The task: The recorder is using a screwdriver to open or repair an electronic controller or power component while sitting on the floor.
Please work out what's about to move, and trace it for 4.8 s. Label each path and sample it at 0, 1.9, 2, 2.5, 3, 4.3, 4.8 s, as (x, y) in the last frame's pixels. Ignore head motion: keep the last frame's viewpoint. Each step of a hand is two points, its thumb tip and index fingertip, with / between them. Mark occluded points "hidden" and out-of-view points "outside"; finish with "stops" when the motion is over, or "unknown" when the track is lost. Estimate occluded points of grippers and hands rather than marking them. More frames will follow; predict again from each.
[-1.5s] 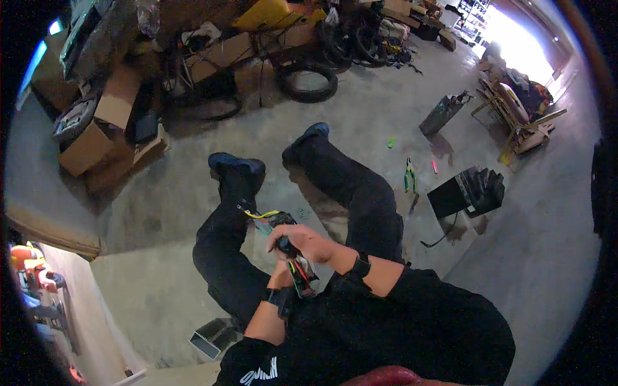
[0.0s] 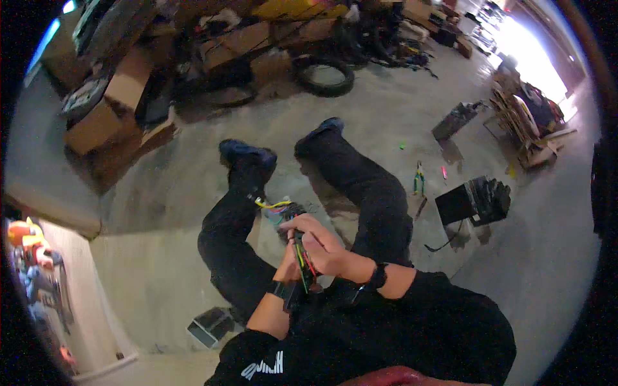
controller circuit board with colored wires: (302, 253) (310, 252) (311, 252) (316, 261) (316, 263) (310, 245) (308, 243)
right hand: (303, 236)/(288, 228) (299, 234)/(287, 223) (301, 245)/(291, 234) (284, 248)/(285, 253) (298, 225)/(289, 235) (323, 214)/(325, 211) (321, 216)/(324, 214)

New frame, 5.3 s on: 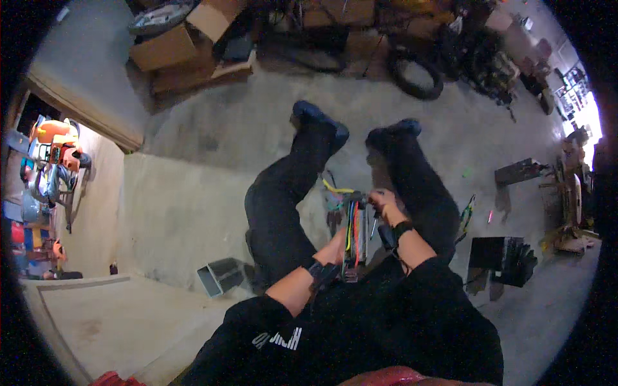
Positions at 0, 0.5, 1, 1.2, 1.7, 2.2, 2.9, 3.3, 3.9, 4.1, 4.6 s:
controller circuit board with colored wires: (354, 234) (366, 230) (323, 211) (259, 199) (202, 244) (272, 221) (323, 214) (331, 213) stops
green and black screwdriver: hidden (475, 254) (470, 288) (466, 283) (456, 265) (423, 218) (359, 209) (361, 200) stops
left hand: (356, 221)/(366, 230) (366, 213)/(373, 225) (302, 203)/(320, 202) (247, 206)/(267, 200) (195, 256)/(210, 245) (259, 223)/(273, 224) (320, 181)/(337, 189) (319, 185)/(335, 191) (326, 188)/(338, 195) (326, 187)/(339, 192) (326, 186)/(342, 190)
right hand: (370, 194)/(372, 192) (488, 220)/(486, 220) (489, 259)/(486, 255) (487, 257)/(485, 253) (473, 232)/(469, 229) (426, 179)/(421, 177) (360, 167)/(354, 167) (359, 161)/(355, 158) (359, 161)/(354, 158) (358, 163)/(353, 161) (357, 164)/(353, 163)

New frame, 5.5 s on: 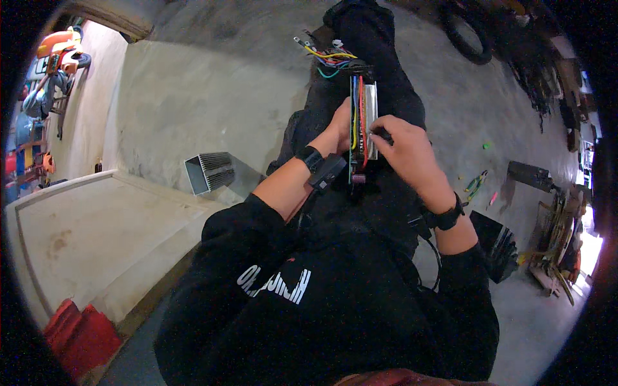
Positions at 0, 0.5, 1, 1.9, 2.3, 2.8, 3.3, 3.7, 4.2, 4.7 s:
green and black screwdriver: (385, 137) (381, 139) hidden hidden (439, 125) (403, 137) (397, 137) (392, 138) (375, 140) (387, 133)
right hand: (377, 137)/(378, 127) (376, 144)/(382, 131) (375, 141)/(375, 127) (374, 148)/(377, 134) (426, 129)/(432, 89) (402, 143)/(414, 119) (395, 140)/(401, 116) (384, 148)/(388, 117) (379, 143)/(373, 115) (378, 144)/(376, 113)

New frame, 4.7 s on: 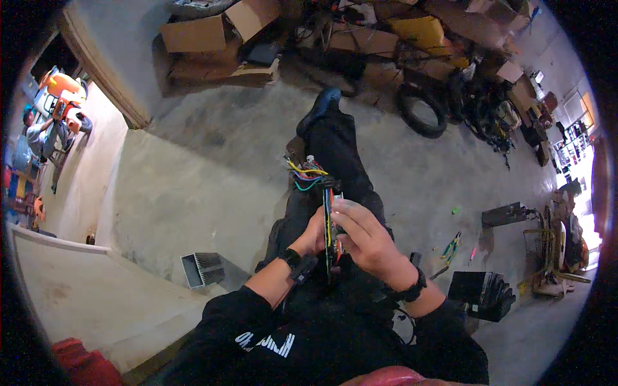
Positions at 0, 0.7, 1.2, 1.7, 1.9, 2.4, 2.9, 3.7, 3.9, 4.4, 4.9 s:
green and black screwdriver: (342, 232) (337, 228) (337, 239) (339, 228) (338, 236) (347, 226) (337, 235) (332, 237) (331, 240) (334, 235) (331, 234)
right hand: (337, 241)/(331, 220) (343, 234)/(332, 211) (344, 245)/(332, 223) (345, 237)/(334, 217) (346, 245)/(335, 225) (354, 228)/(345, 208) (348, 238)/(332, 220) (336, 252)/(321, 239) (337, 246)/(334, 228) (350, 241)/(338, 223) (352, 244)/(327, 229)

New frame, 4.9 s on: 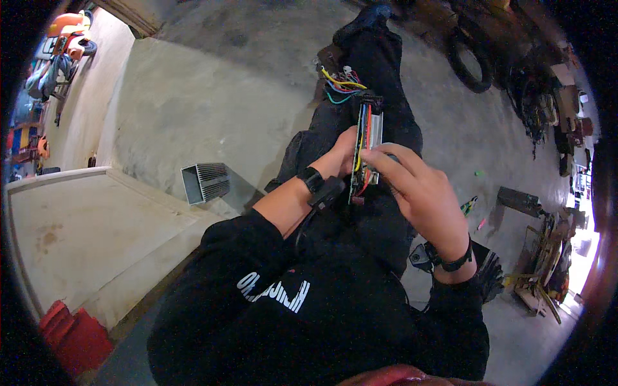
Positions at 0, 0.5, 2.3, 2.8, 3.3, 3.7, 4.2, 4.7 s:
controller circuit board with colored wires: (367, 145) (369, 145) (369, 136) (356, 139) (358, 138) (360, 139) (362, 133) (357, 150)
green and black screwdriver: (375, 164) (377, 164) hidden hidden hidden hidden (374, 170) (388, 157)
left hand: (367, 125)/(377, 136) (366, 125)/(381, 137) (372, 139)/(375, 143) (374, 135)/(378, 148) (370, 132)/(376, 147) (367, 130)/(374, 147) (357, 131)/(367, 146) (356, 133)/(364, 148)
right hand: (397, 183)/(373, 157) (374, 170)/(379, 143) (384, 150)/(379, 160) (377, 160)/(369, 164) (392, 158)/(372, 162) (408, 167)/(374, 162) (378, 166)/(363, 154) (368, 158)/(369, 157)

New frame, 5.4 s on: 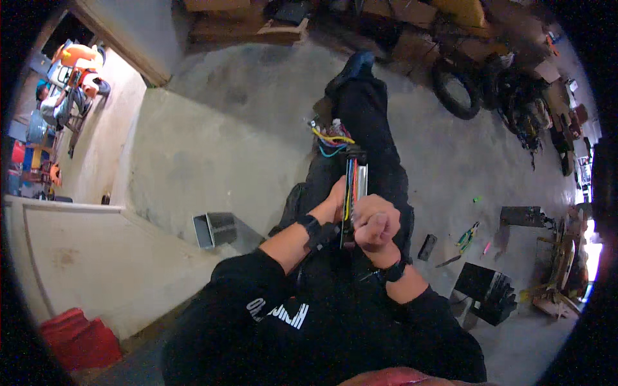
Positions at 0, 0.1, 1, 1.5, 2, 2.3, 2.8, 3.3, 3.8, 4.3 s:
green and black screwdriver: hidden hidden (346, 186) (348, 215) (362, 221) (360, 220) (351, 224) (365, 223) hidden hidden
left hand: (355, 170)/(360, 184) (354, 171)/(360, 183) (360, 170)/(374, 174) (358, 187)/(369, 189) (359, 176)/(370, 181) (364, 188)/(362, 180) (354, 171)/(366, 184) (355, 171)/(369, 184) (354, 172)/(365, 187) (354, 172)/(363, 183)
right hand: (373, 214)/(364, 222) (373, 232)/(363, 228) (349, 193)/(330, 183) (346, 213)/(327, 207) (362, 219)/(345, 217) (342, 226)/(334, 225) (355, 225)/(342, 226) (364, 215)/(359, 222) (362, 210)/(361, 215) (385, 218)/(380, 221)

